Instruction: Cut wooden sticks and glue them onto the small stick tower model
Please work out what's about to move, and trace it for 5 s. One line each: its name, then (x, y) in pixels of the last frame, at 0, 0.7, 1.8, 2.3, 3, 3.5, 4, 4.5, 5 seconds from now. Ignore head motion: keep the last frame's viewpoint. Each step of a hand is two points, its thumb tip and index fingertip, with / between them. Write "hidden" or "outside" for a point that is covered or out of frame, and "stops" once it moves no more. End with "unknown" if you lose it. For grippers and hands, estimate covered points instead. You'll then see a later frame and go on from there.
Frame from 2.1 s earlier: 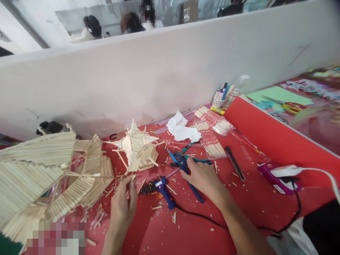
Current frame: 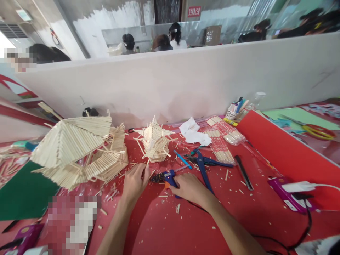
blue hot glue gun: (167, 177) (187, 161) (174, 165) (174, 165) (175, 163) (176, 163) (177, 167) (182, 165) (183, 165)
short wooden stick: (147, 164) (150, 164) (154, 164) (154, 164) (152, 164) (148, 163) (153, 160) stops
left hand: (147, 167)/(146, 175) (149, 168)/(151, 170) (149, 168)/(152, 166) (147, 168)/(152, 165) (144, 167)/(147, 165) (144, 166)/(148, 164) (151, 163)/(154, 161) (150, 161)/(153, 163) (147, 161)/(155, 155)
right hand: (172, 185)/(178, 188) (180, 170)/(183, 178) (171, 166)/(176, 169) (170, 165)/(176, 169) (171, 164)/(175, 168) (171, 165)/(174, 167) (175, 168)/(178, 172) (180, 166)/(183, 170) (179, 166)/(184, 171)

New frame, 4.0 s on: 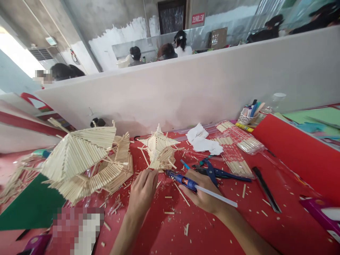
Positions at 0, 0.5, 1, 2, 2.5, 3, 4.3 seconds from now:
blue hot glue gun: (184, 181) (189, 179) (190, 180) (191, 178) (191, 177) (184, 183) (197, 170)
left hand: (155, 176)/(158, 173) (155, 173)/(157, 176) (151, 174)/(160, 167) (150, 173)/(159, 165) (149, 175)/(153, 166) (140, 193)/(140, 195) (170, 211)/(172, 210)
right hand: (182, 183)/(186, 188) (187, 181)/(190, 186) (186, 182)/(191, 187) (187, 182)/(190, 184) (187, 181)/(191, 184) (179, 187)/(182, 190) (201, 183)/(204, 183)

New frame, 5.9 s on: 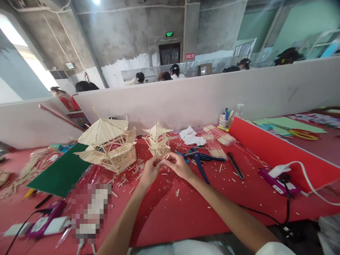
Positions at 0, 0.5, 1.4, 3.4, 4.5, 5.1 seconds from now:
long wooden stick: (164, 159) (167, 161) (170, 158) (174, 157) (171, 159) (170, 160)
left hand: (165, 160)/(166, 162) (168, 165)/(168, 166) (165, 167)/(169, 161) unknown
right hand: (164, 160)/(164, 160) (168, 157)/(166, 157) (166, 161)/(166, 156) (169, 161)/(170, 158) (166, 163)/(168, 161) (167, 163)/(168, 162)

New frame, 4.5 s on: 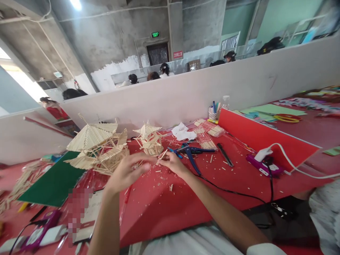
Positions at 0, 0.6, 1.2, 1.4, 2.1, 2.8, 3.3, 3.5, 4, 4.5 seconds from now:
long wooden stick: (161, 157) (161, 158) (160, 158) (160, 159) (160, 160) (160, 160) (159, 160) (157, 160) (156, 160) (153, 157)
left hand: (149, 158)/(151, 154) (160, 164)/(159, 163) (158, 166)/(160, 161) (157, 166)/(160, 162) (158, 165)/(160, 162) (157, 166)/(161, 163) (155, 166)/(158, 166) (152, 166)/(155, 166) (151, 166)/(154, 165) (150, 164)/(152, 164)
right hand: (157, 162)/(160, 159) (158, 161)/(160, 160) (157, 162)/(159, 162) (157, 163)/(159, 162) (158, 162)/(159, 161) (157, 163)/(159, 159) (160, 161)/(160, 158) (161, 160)/(161, 159) (165, 159)/(165, 160) (186, 160)/(189, 144)

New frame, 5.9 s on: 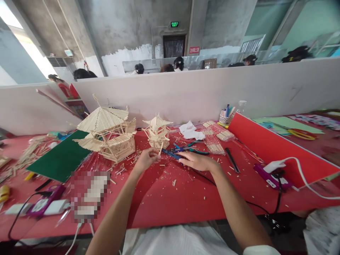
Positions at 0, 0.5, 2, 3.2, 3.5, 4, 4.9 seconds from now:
dark blue long-handled cutters: (174, 155) (169, 157) (162, 158) stops
long wooden stick: (161, 148) (161, 150) (156, 152) stops
left hand: (163, 157)/(158, 154) (162, 158)/(156, 152) (157, 160)/(152, 154) (155, 161)/(152, 154) (156, 161)/(153, 154) (157, 160)/(153, 155) (153, 160)/(152, 154)
right hand: (179, 159)/(174, 156) (174, 161)/(168, 158) (167, 161)/(162, 157) (167, 161)/(162, 158) (167, 161)/(162, 158) (166, 161)/(162, 158) (164, 162)/(166, 163)

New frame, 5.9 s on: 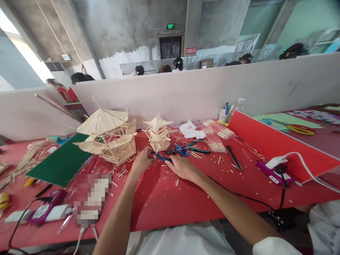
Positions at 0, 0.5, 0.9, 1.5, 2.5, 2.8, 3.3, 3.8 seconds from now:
dark blue long-handled cutters: (162, 157) (168, 158) (168, 157) (168, 160) (165, 158) (165, 157) (189, 144) (201, 140)
long wooden stick: (160, 155) (161, 156) (160, 154) (161, 154) (158, 155) (158, 154) (159, 159) (159, 164)
right hand: (167, 161)/(170, 162) (174, 161)/(176, 163) (174, 160)/(173, 157) (173, 163)/(175, 162) (170, 160)/(176, 163) (171, 159)/(178, 162) (190, 148)/(195, 145) (200, 144)/(209, 140)

